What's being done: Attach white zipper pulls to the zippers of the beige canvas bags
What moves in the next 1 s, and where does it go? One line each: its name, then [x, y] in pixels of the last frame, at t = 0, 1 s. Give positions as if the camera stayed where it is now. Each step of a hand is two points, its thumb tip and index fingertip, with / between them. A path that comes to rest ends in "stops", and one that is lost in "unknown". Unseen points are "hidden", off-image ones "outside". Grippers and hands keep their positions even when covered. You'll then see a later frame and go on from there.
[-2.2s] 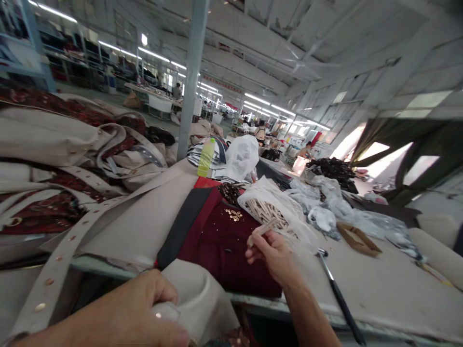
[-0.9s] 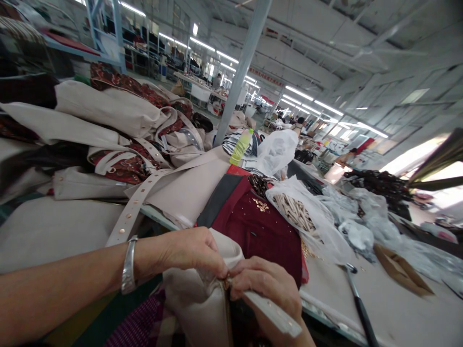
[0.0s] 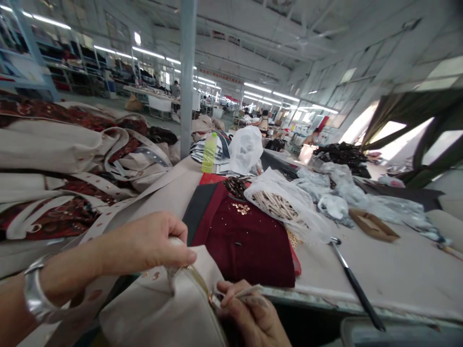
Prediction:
beige canvas bag: [170, 308] [228, 339]
white zipper pull: [245, 293] [262, 313]
left hand: [193, 261]/[171, 261] outside/[220, 315]
right hand: [230, 302]/[221, 309] [259, 314]/[238, 317]

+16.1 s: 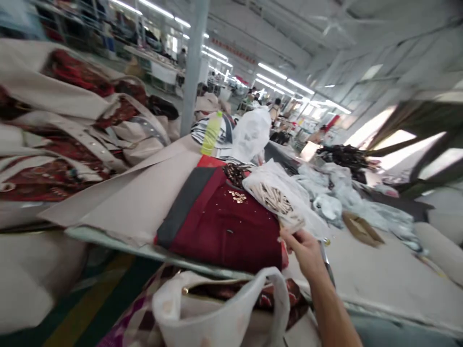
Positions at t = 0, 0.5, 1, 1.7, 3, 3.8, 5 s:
beige canvas bag: [224, 316] [215, 326] [203, 339] [204, 342] [208, 337] outside [214, 309]
white zipper pull: [293, 229] [287, 317] [234, 305] [237, 312] [230, 315] [235, 324] [269, 318]
right hand: [288, 232]/[287, 239] [261, 323]/[257, 318] [209, 325]/[211, 311] [212, 310]/[217, 315] [210, 307]/[209, 315] [208, 317]/[210, 326] [260, 310]/[257, 319]

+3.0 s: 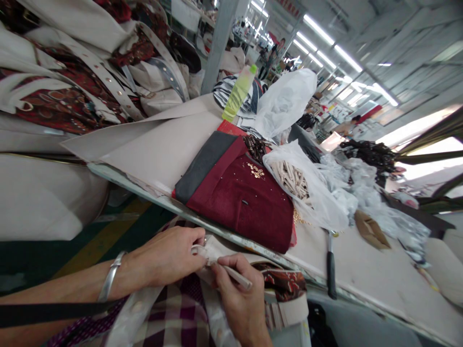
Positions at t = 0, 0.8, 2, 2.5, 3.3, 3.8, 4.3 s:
beige canvas bag: [213, 289] [218, 299] [221, 268] [223, 248] [224, 237] [223, 248] [215, 244]
white zipper pull: [235, 276] [241, 284] [272, 285] [278, 232] hidden hidden hidden
black-handled hammer: [331, 262] [331, 262] [331, 262] [331, 262] [331, 250] [335, 249] [260, 229]
left hand: [199, 256]/[197, 258] [205, 263]/[195, 264] [192, 234]/[177, 244] [244, 260]/[252, 230] [225, 233]/[243, 214] [227, 232]/[245, 215] [230, 233]/[245, 215]
right hand: [217, 265]/[215, 271] [216, 273]/[216, 280] [265, 277]/[259, 284] [269, 221]/[264, 226] [324, 245]/[332, 241] [334, 262]/[334, 253] [279, 259]/[267, 231]

